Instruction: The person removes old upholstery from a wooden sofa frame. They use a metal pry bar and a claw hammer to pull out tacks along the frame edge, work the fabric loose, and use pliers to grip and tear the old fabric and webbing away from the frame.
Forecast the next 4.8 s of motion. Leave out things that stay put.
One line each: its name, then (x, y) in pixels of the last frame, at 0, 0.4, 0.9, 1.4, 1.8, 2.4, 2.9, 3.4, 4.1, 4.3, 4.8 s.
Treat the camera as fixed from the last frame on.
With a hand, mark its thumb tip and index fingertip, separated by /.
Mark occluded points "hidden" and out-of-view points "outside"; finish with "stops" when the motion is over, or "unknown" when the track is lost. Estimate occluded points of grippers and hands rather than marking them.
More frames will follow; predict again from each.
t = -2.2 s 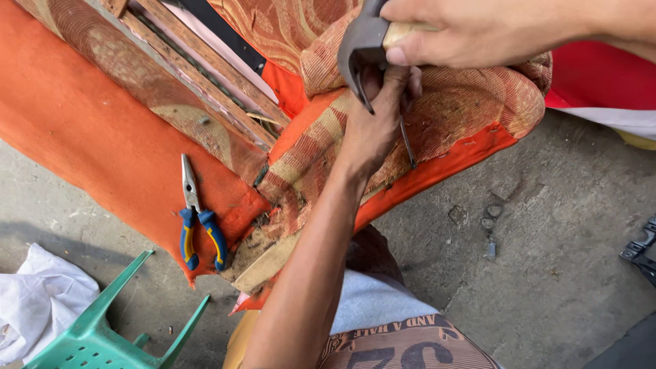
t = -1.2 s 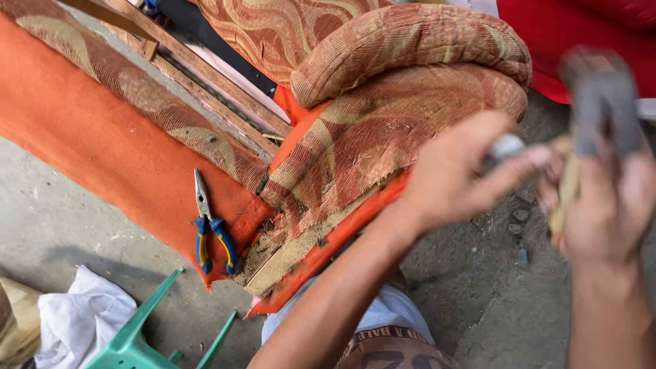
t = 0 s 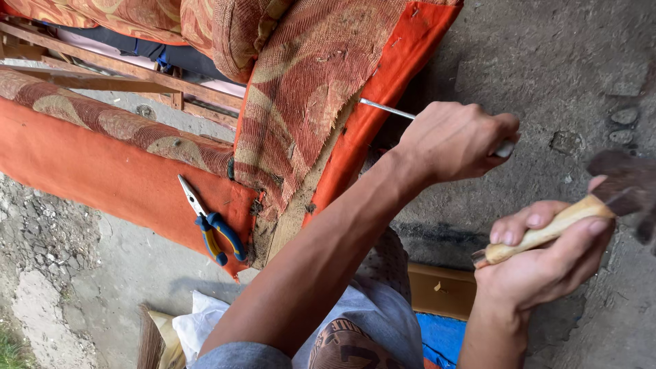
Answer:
claw hammer with wooden handle: (584, 210) (532, 207) (529, 202) (543, 196) (514, 197) (519, 219) (597, 225) (553, 220) (499, 210) (501, 225) (495, 221)
screwdriver-like pry tool with pale handle: (410, 117) (409, 118) (410, 114) (409, 114) (416, 135) (409, 123) (407, 120) (406, 116) (416, 118) (425, 122) (405, 116)
left hand: (502, 153)/(501, 138) (489, 156)/(481, 149) (491, 147)/(483, 141) (483, 150)/(478, 140) (490, 134)/(477, 144) (489, 152)/(480, 143) (490, 162)/(486, 148) (489, 158)/(480, 141) (472, 138)/(461, 145) (503, 145)/(487, 142) (488, 165)/(483, 143)
right hand: (598, 225)/(583, 187) (532, 211)/(522, 187) (536, 197)/(519, 188) (521, 194)/(510, 185) (511, 202)/(502, 188) (519, 226)/(512, 201) (614, 244)/(602, 198) (535, 215)/(525, 195) (497, 215)/(487, 202) (500, 228)/(488, 215) (498, 226)/(487, 205)

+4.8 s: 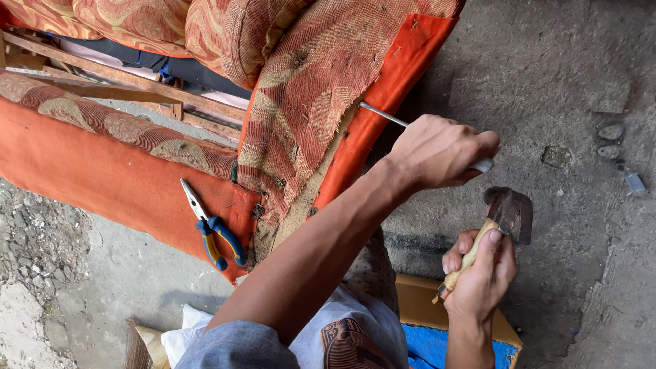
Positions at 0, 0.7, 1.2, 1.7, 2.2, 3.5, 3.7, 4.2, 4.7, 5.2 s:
claw hammer with wooden handle: (493, 225) (498, 218) (502, 219) (513, 229) (516, 245) (504, 248) (498, 242) (483, 249) (487, 258) (536, 304)
screwdriver-like pry tool with pale handle: (405, 124) (408, 131) (408, 134) (406, 133) (406, 133) (412, 151) (399, 155) (395, 158) (388, 154) (388, 154)
left hand: (485, 170)/(480, 149) (490, 173)/(476, 158) (489, 183)/(476, 162) (484, 180)/(474, 163) (477, 173)/(467, 162) (474, 178)/(465, 174) (476, 199)/(476, 184) (483, 207)/(482, 190) (482, 201)/(473, 187) (474, 206)/(472, 188)
right hand: (496, 230)/(485, 210) (502, 222)/(484, 208) (510, 228)/(490, 212) (520, 238)/(510, 207) (494, 233)/(481, 225) (503, 254)/(491, 236) (499, 250)/(484, 236) (485, 259)/(461, 258) (490, 271)/(490, 240) (523, 304)/(507, 255)

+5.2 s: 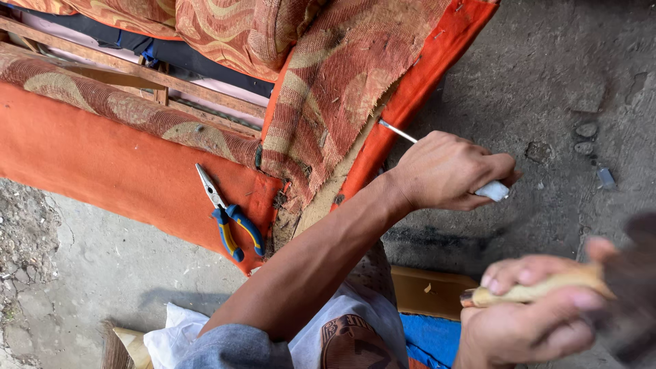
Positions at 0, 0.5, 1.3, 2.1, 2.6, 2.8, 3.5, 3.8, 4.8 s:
claw hammer with wooden handle: (584, 282) (528, 257) (490, 231) (495, 264) (559, 296) (573, 304) (506, 292) (503, 290) (566, 304)
screwdriver-like pry tool with pale handle: (415, 141) (405, 144) (381, 72) (403, 170) (399, 168) (404, 165) (401, 170) (399, 167) (399, 162)
left hand: (503, 192)/(500, 175) (462, 184)/(451, 179) (427, 69)/(416, 87) (481, 224)/(474, 206) (483, 229)/(480, 210) (485, 221)/(480, 204) (484, 226)/(480, 208) (481, 220)/(477, 203) (479, 210)/(467, 192)
right hand: (575, 282)/(547, 237) (527, 257)/(519, 233) (488, 240)/(481, 219) (493, 266)/(483, 236) (556, 301)/(546, 258) (571, 316)/(566, 282) (494, 295)/(498, 262) (495, 295)/(494, 261) (561, 303)/(552, 272)

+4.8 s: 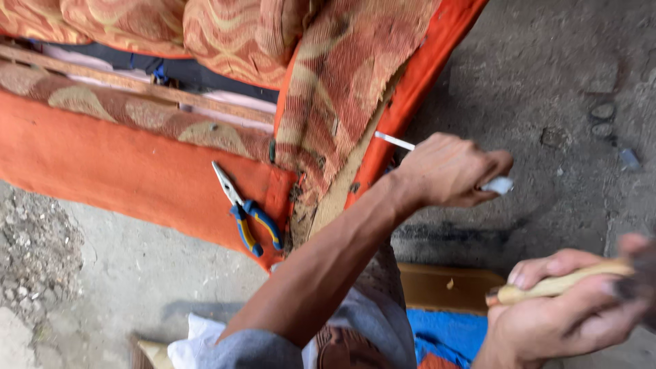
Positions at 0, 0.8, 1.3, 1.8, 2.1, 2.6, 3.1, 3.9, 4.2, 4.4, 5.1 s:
claw hammer with wooden handle: (605, 273) (490, 230) (361, 69) (234, 84) (231, 79) (220, 68) (193, 92) (200, 91) (180, 93) (251, 90) (416, 59)
screwdriver-like pry tool with pale handle: (413, 148) (307, 79) (327, 93) (326, 113) (321, 107) (310, 103) (315, 104) (315, 108) (313, 108) (347, 112) (281, 129)
left hand: (500, 189)/(485, 172) (291, 35)/(304, 32) (317, 74)/(319, 63) (317, 96)/(323, 93) (328, 96)/(333, 96) (311, 97)/(314, 95) (319, 97)/(320, 93) (320, 102)/(320, 100) (314, 102)/(321, 100) (347, 100)/(353, 98) (284, 118)/(277, 103)
right hand: (599, 270)/(586, 242) (486, 236)/(485, 211) (385, 95)/(381, 44) (252, 82)/(271, 58) (252, 75)/(279, 56) (241, 60)/(268, 48) (223, 83)/(237, 55) (224, 69)/(243, 45) (219, 80)/(249, 65) (275, 84)/(301, 68) (436, 75)/(425, 48)

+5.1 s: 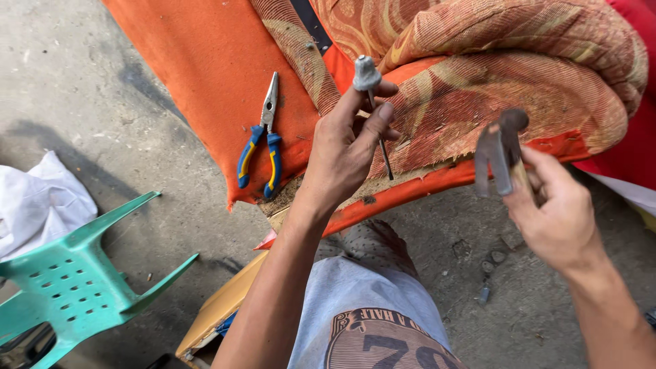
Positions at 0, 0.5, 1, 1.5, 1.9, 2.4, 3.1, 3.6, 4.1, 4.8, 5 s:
claw hammer with wooden handle: (507, 159) (482, 217) (468, 215) (432, 135) (428, 124) (420, 137) (420, 137) (423, 117) (409, 111) (339, 140) (337, 146)
screwdriver-like pry tool with pale handle: (374, 111) (305, 150) (260, 232) (263, 276) (221, 248) (239, 202) (198, 175) (403, 171) (391, 152) (329, 164) (328, 169)
blue and yellow needle-nose pliers: (264, 133) (264, 133) (264, 133) (264, 133) (264, 133) (254, 123) (415, 238) (503, 207) (532, 189) (517, 187) (520, 195)
left hand: (388, 108)/(391, 88) (319, 162)/(319, 160) (274, 245)/(263, 234) (289, 274)/(280, 267) (240, 247)/(234, 241) (263, 189)/(255, 178) (226, 170)/(214, 168) (429, 185)/(438, 168) (406, 161)/(428, 151) (346, 187)/(357, 157) (348, 184)/(351, 159)
right hand: (504, 180)/(507, 151) (478, 237)/(482, 213) (460, 233)/(469, 209) (426, 153)/(444, 132) (429, 142)/(451, 126) (231, 157)/(278, 96) (404, 271)/(402, 218) (489, 228)/(490, 215) (521, 217)/(543, 184) (502, 191)/(486, 183) (528, 193)/(502, 183)

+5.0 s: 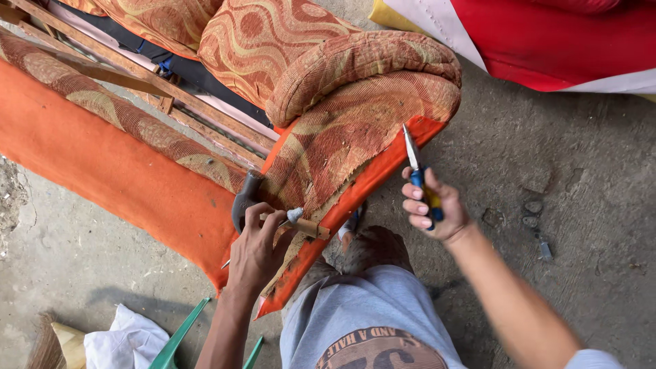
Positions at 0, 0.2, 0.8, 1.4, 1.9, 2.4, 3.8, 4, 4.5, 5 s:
screwdriver-like pry tool with pale handle: (271, 231) (269, 233) (288, 233) (293, 237) (299, 234) (370, 180) (331, 187) (330, 195) (318, 206) (324, 209)
blue and yellow needle-nose pliers: (418, 176) (406, 178) (461, 157) (446, 150) (430, 173) (439, 188) (416, 220) (400, 199) stops
left hand: (294, 233)/(284, 215) (291, 233)/(282, 217) (306, 227)/(299, 215) (310, 235)/(306, 223) (319, 230)/(311, 224) (392, 177)/(392, 153) (351, 177)/(343, 174) (348, 186)/(340, 182) (334, 198)/(327, 194) (339, 202)/(332, 197)
right hand: (430, 169)/(406, 172) (406, 185)/(389, 178) (467, 174)/(470, 143) (455, 164)/(455, 135) (441, 161)/(416, 168) (436, 193)/(424, 194) (412, 237)/(408, 243) (403, 210)/(386, 214) (409, 210)/(381, 204) (389, 204)/(388, 216)

